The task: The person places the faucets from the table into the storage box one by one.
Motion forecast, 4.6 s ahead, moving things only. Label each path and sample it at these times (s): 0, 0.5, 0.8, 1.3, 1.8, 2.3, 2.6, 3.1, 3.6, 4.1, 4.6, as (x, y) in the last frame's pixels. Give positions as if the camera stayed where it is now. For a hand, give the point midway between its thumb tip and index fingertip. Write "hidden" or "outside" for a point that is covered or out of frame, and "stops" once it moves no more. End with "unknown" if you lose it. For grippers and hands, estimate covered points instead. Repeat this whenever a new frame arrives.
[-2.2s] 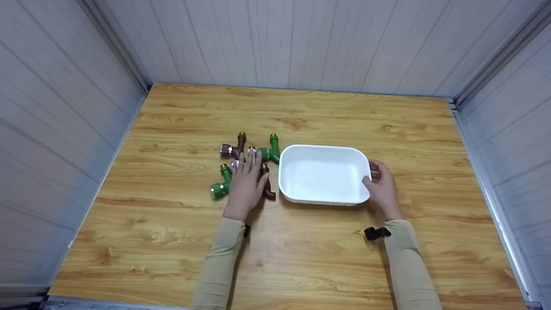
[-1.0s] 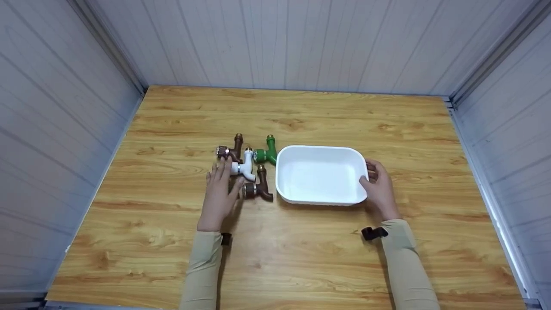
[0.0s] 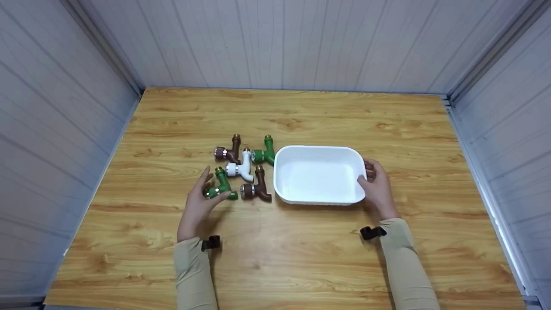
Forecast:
left hand: (216, 177) (213, 182) (212, 184) (207, 185) (207, 184) (207, 184) (208, 186) (211, 187) (210, 187) (207, 188) (212, 186)

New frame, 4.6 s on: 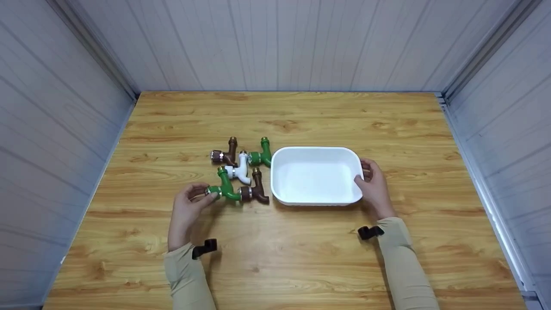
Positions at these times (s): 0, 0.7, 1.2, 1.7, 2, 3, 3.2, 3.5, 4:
green faucet: (226, 189) (247, 186) (262, 184) (280, 183) (287, 183) (314, 183) (318, 183) (323, 182) (327, 181)
left hand: (209, 189) (230, 183) (245, 181) (263, 180) (271, 179) (297, 179) (301, 179) (307, 177) (312, 176)

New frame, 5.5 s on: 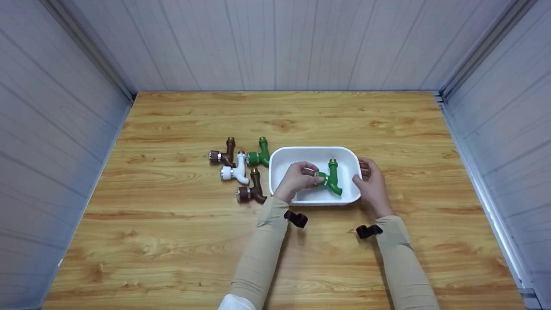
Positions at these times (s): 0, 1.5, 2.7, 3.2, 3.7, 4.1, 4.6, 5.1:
left hand: (318, 174) (318, 174) (319, 176) (315, 168) (309, 165) (308, 162) (306, 162) (301, 160)

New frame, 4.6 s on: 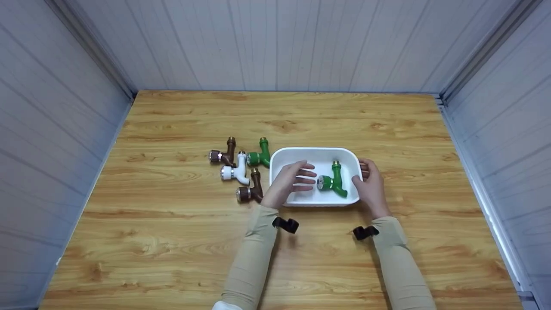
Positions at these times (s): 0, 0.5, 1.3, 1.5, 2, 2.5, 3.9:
left hand: (307, 163) (302, 161) (292, 157) (289, 157) (277, 155) (268, 155) (232, 164)

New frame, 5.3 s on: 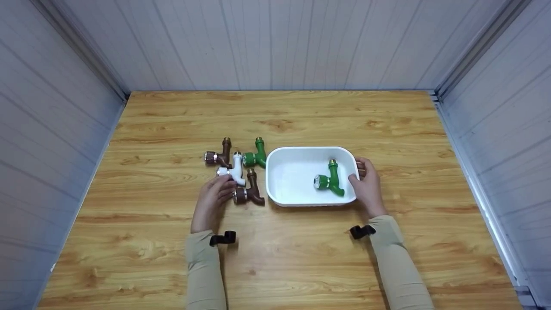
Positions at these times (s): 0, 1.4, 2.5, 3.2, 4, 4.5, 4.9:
left hand: (227, 175) (236, 189) (238, 192) (238, 191) (237, 192) stops

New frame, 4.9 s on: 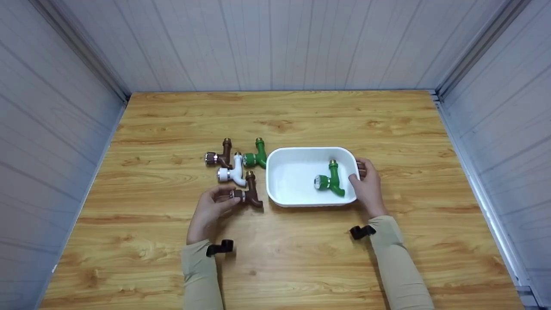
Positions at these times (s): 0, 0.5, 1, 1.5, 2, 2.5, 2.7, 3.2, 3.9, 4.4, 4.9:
brown faucet: (250, 195) (250, 193) (251, 191) (254, 189) (258, 189) (266, 188) (270, 188) (281, 187) (291, 185) (296, 185) (297, 184)
left hand: (234, 194) (234, 191) (234, 190) (237, 188) (240, 187) (248, 186) (253, 185) (263, 185) (274, 182) (279, 181) (281, 180)

